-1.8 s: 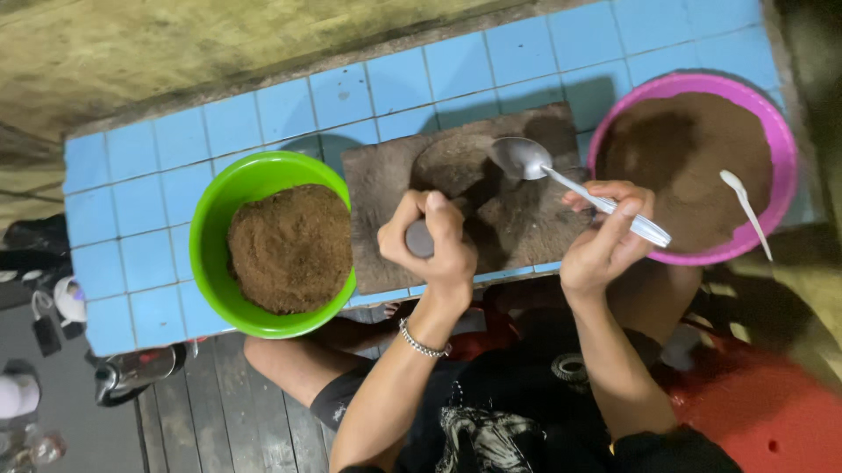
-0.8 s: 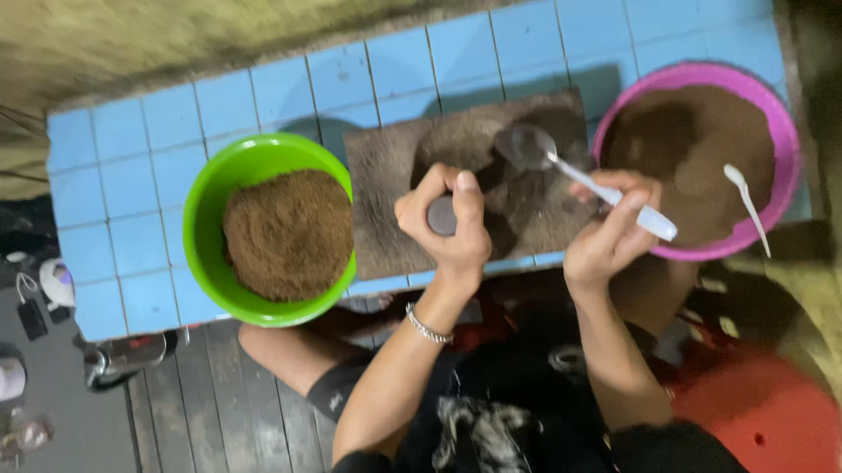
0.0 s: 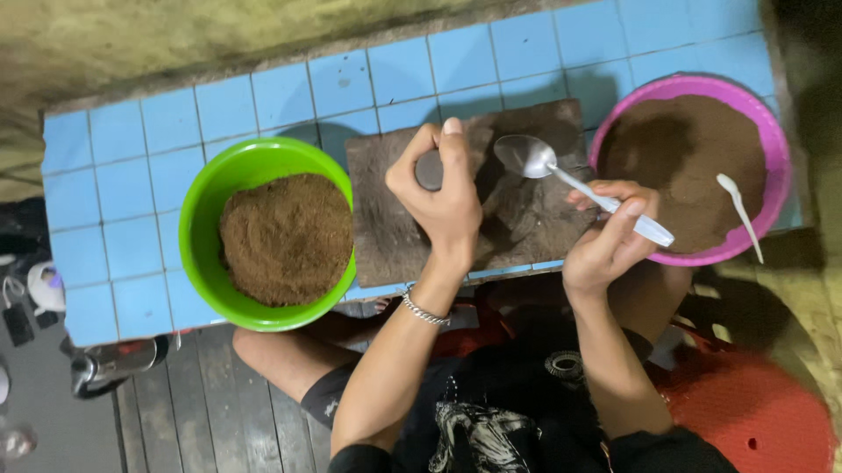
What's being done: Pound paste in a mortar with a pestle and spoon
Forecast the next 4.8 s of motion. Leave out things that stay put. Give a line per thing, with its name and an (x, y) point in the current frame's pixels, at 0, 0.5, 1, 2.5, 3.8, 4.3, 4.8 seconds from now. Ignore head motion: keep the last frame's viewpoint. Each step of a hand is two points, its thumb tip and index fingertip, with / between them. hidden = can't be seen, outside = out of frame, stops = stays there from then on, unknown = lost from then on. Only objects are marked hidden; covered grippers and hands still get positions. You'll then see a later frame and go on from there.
dark wooden pestle: (430, 169) (386, 192) (427, 202) (445, 234) (435, 260) (457, 239) (407, 266)
left hand: (446, 120)/(455, 178) (406, 128)/(434, 200) (452, 154)/(463, 202) (472, 190)/(471, 226) (460, 210)/(458, 252) (473, 185)/(476, 232) (452, 202)/(444, 254)

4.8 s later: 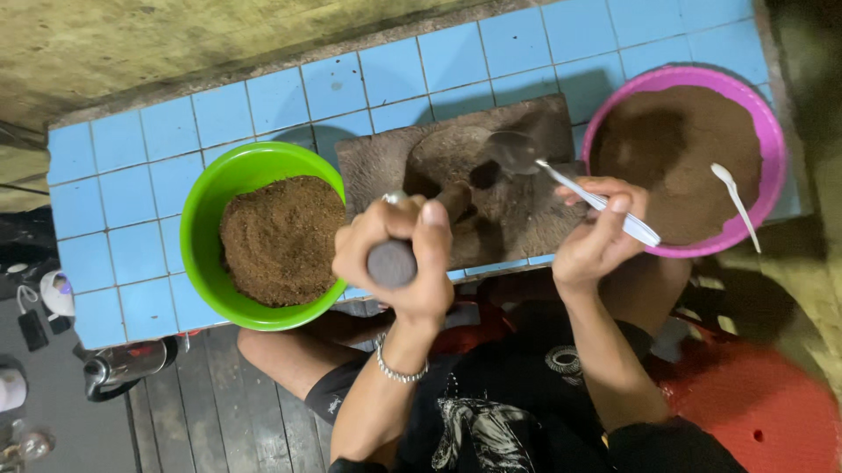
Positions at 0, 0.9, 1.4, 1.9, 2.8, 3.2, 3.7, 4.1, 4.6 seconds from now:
dark wooden pestle: (392, 263) (411, 252) (443, 205) (390, 264) (424, 229) (441, 204) (430, 146) (464, 179) (456, 188)
metal spoon: (564, 181) (556, 159) (554, 160) (550, 154) (539, 164) (547, 165) (556, 168) stops
left hand: (434, 200)/(429, 250) (440, 186)/(435, 242) (477, 162)/(470, 203) (409, 192)/(426, 229) (455, 179)/(447, 224) (483, 189)/(466, 152) (479, 125)/(444, 126) (511, 182)/(471, 174) (505, 156)/(489, 185)
right hand: (623, 200)/(586, 193) (592, 188)/(581, 146) (594, 185)/(565, 167) (582, 176)/(563, 166) (575, 179)/(554, 176) (586, 176)/(564, 172) (599, 178)/(572, 176) stops

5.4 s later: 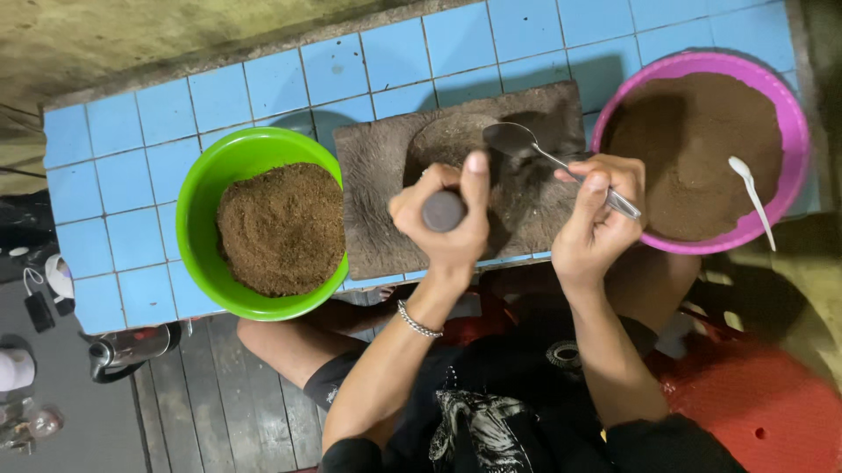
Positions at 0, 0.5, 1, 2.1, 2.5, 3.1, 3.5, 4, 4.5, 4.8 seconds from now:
dark wooden pestle: (443, 210) (394, 260) (426, 201) (422, 246) (469, 190) (405, 247) (444, 235) (438, 244) (386, 226) (394, 286)
left hand: (473, 154)/(468, 203) (438, 179)/(440, 232) (461, 153)/(464, 192) (451, 178)/(461, 225) (489, 139)/(491, 184) (432, 179)/(441, 226) (471, 186)/(471, 226) (469, 192)/(467, 234) (400, 164)/(427, 205) (417, 193)/(434, 239)

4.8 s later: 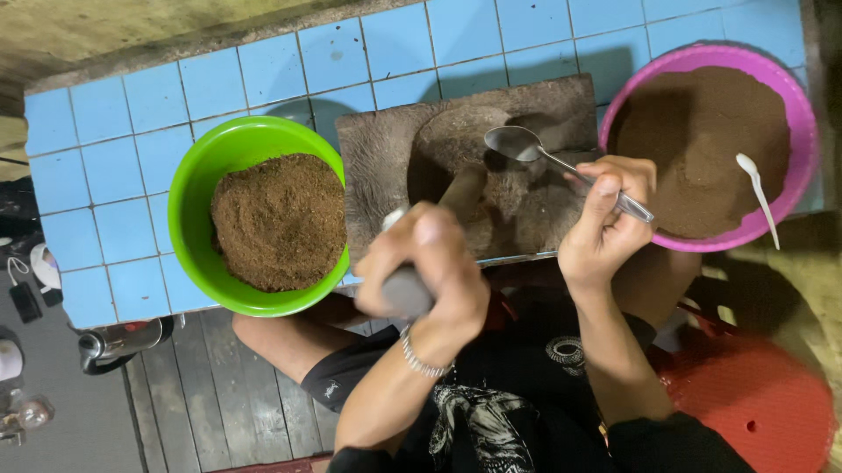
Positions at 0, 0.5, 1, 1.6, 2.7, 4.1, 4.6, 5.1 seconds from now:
dark wooden pestle: (409, 290) (411, 230) (449, 241) (417, 250) (466, 239) (405, 271) (444, 235) (452, 217)
left hand: (435, 194)/(451, 242) (444, 174)/(452, 221) (468, 178)/(475, 223) (469, 182)/(462, 236) (489, 180)/(490, 221) (454, 191)/(455, 247) (473, 182)/(475, 223) (480, 162)/(479, 208)
right hand: (612, 179)/(580, 175) (615, 181)/(583, 179) (613, 176)/(582, 174) (612, 176)/(583, 174) (619, 177)/(590, 172) (631, 183)/(600, 173) stops

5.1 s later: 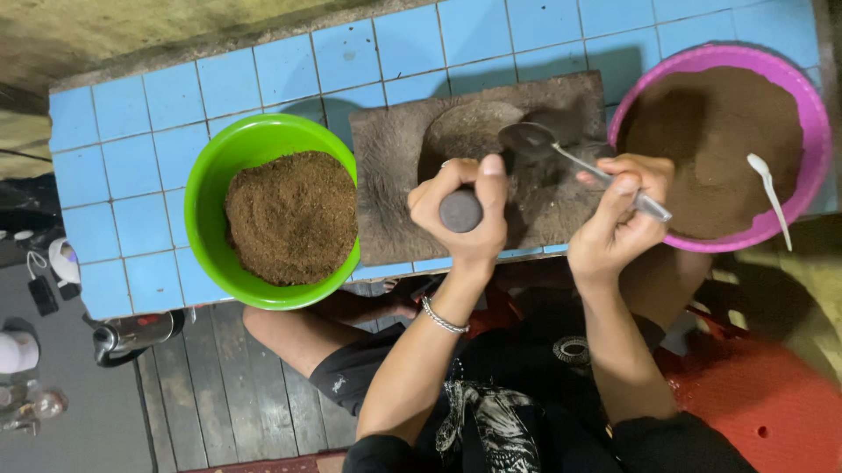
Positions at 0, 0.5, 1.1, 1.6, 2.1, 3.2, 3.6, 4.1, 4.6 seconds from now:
dark wooden pestle: (460, 210) (418, 230) (454, 244) (456, 242) (440, 237) (409, 284) (438, 246) (444, 259) (414, 253)
left hand: (488, 156)/(486, 201) (447, 171)/(457, 221) (481, 189)/(483, 231) (490, 187)/(491, 226) (482, 187)/(470, 231) (455, 222)/(459, 265) (472, 193)/(470, 237) (490, 203)/(481, 250) (452, 201)/(448, 243)
right hand: (633, 176)/(605, 168) (632, 183)/(600, 173) (634, 180)/(604, 171) (628, 174)/(599, 169) (628, 177)/(596, 173) (613, 169)/(586, 166) stops

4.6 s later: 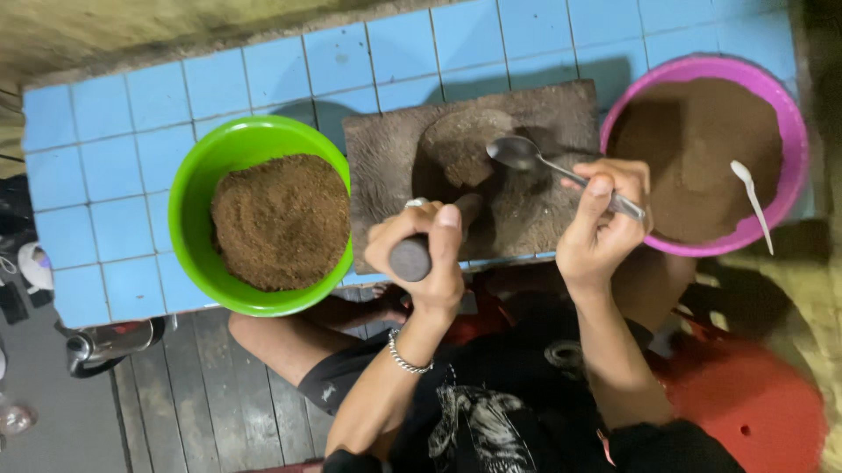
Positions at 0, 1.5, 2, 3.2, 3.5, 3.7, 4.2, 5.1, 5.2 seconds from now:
dark wooden pestle: (410, 259) (380, 273) (360, 295) (408, 247) (386, 229) (363, 267) (418, 210) (458, 221) (437, 229)
left hand: (450, 206)/(445, 248) (405, 220)/(417, 260) (378, 230)/(401, 271) (427, 186)/(446, 230) (413, 178)/(425, 225) (399, 190)/(416, 244) (440, 157)/(453, 202) (482, 170)/(482, 209) (465, 180)/(467, 222)

